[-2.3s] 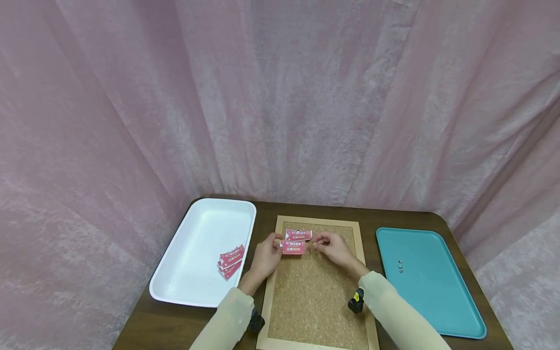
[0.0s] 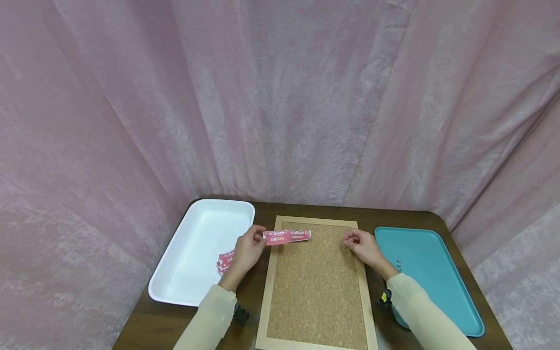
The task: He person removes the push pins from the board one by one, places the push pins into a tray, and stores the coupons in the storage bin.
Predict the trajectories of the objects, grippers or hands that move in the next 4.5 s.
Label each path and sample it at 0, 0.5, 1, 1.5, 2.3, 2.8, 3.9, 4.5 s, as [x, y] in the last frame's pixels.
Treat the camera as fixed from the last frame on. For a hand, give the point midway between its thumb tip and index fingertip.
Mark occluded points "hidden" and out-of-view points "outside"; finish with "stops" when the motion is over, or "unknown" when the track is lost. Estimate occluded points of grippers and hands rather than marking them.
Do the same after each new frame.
pink coupon: [277, 237] [270, 235] [262, 234] [254, 234] [237, 241] [231, 252] [229, 256] [229, 256]
small metal push pin: [344, 241] [352, 241] [359, 242] [368, 242] [383, 247] [388, 253] hidden hidden
left hand: [263, 234] [257, 233] [250, 232] [241, 232] [223, 238] [217, 250] [217, 244] [229, 223]
right hand: [342, 241] [351, 241] [357, 241] [366, 241] [379, 247] [384, 251] [378, 242] [363, 232]

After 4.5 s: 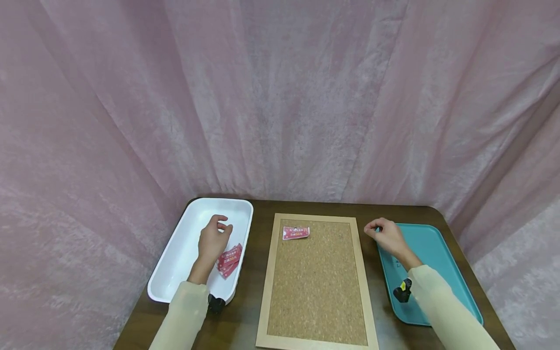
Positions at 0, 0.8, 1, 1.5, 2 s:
left hand: [227, 221] [253, 215] [256, 214] [262, 218] [266, 219]
right hand: [362, 229] [345, 224] [342, 224] [333, 225] [325, 226]

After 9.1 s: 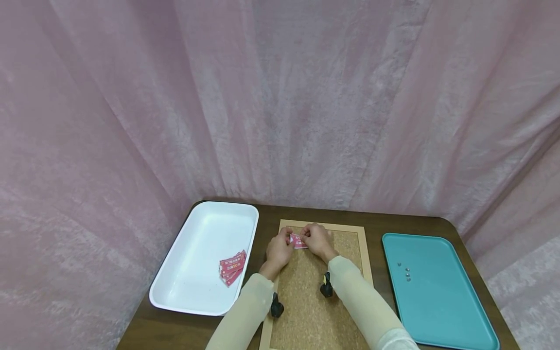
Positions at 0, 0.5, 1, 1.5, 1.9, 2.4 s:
small metal push pin: [302, 235] [303, 235] [308, 238] [312, 239] [317, 238] [325, 237]
right hand: [299, 237] [300, 236] [306, 237] [309, 238] [314, 236] [323, 236]

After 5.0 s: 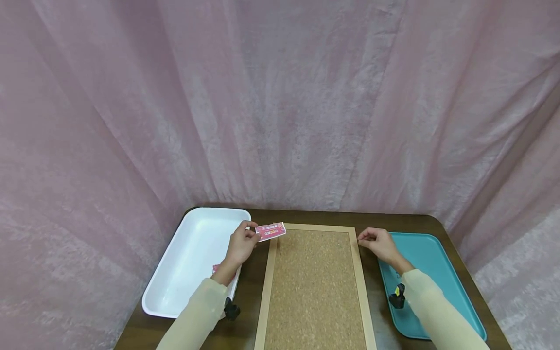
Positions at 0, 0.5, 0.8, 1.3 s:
pink coupon: [271, 231] [259, 231] [253, 233] [240, 239]
small metal push pin: [358, 241] [366, 241] [372, 243] [380, 248]
left hand: [257, 230] [245, 230] [238, 232] [226, 238]
right hand: [356, 240] [364, 239] [368, 241] [376, 247]

